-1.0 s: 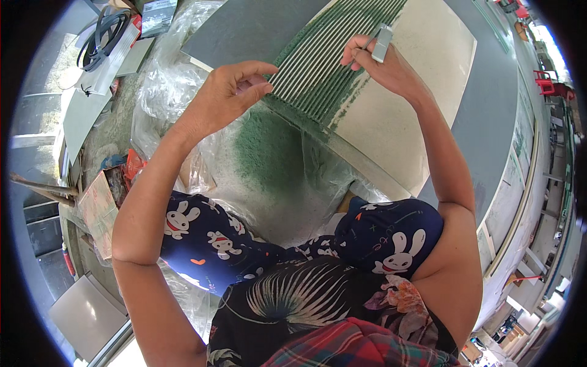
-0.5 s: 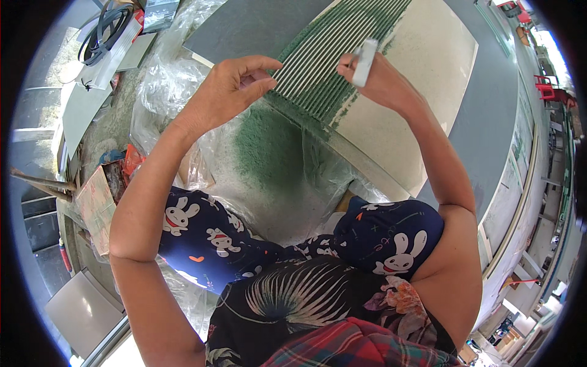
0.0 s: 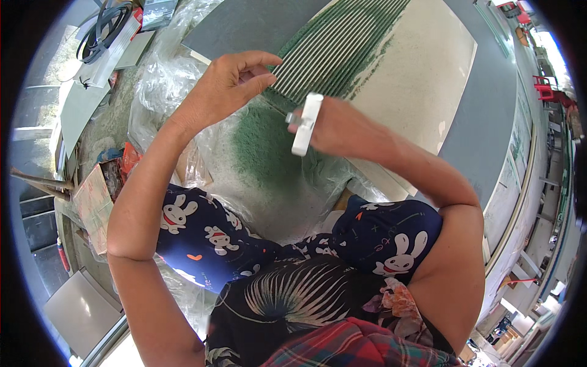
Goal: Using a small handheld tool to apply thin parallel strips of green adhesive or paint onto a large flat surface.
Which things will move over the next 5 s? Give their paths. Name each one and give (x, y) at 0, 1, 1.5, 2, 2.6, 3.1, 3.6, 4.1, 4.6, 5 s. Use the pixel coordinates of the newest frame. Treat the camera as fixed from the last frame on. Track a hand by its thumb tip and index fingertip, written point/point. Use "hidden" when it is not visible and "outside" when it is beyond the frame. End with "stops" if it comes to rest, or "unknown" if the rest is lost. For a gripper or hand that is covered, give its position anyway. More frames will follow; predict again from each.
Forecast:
silver T-handled metal scraper tool: (304, 123) (361, 55) (299, 146) (370, 54) (326, 97) (361, 58) (318, 108) (357, 62) (319, 111) (353, 63)
right hand: (302, 131)/(300, 126) (336, 64)/(343, 66) (296, 137)/(297, 132) (338, 60)/(343, 62) (301, 108)/(303, 105) (330, 63)/(335, 65) (304, 98)/(310, 93) (322, 66)/(328, 66) (296, 110)/(301, 109) (315, 68)/(319, 70)

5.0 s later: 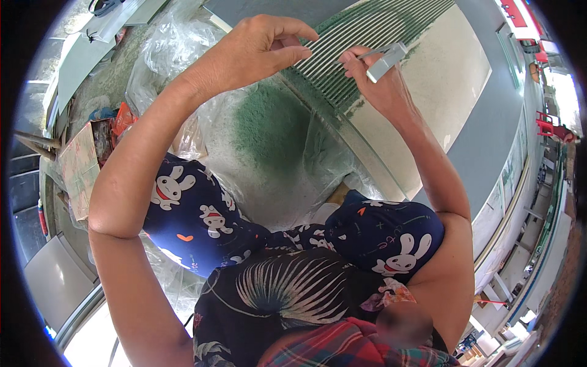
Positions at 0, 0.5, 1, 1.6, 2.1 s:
silver T-handled metal scraper tool: (382, 60) (370, 69) (339, 104) (430, 186) (429, 183)
left hand: (302, 53)/(309, 38) (303, 51)/(310, 36) (299, 67)/(301, 53) (235, 131)/(235, 119) (175, 233)/(176, 211)
right hand: (344, 56)/(345, 59) (341, 61)/(344, 61) (303, 116)/(315, 115) (401, 165)/(393, 163) (425, 198)/(422, 185)

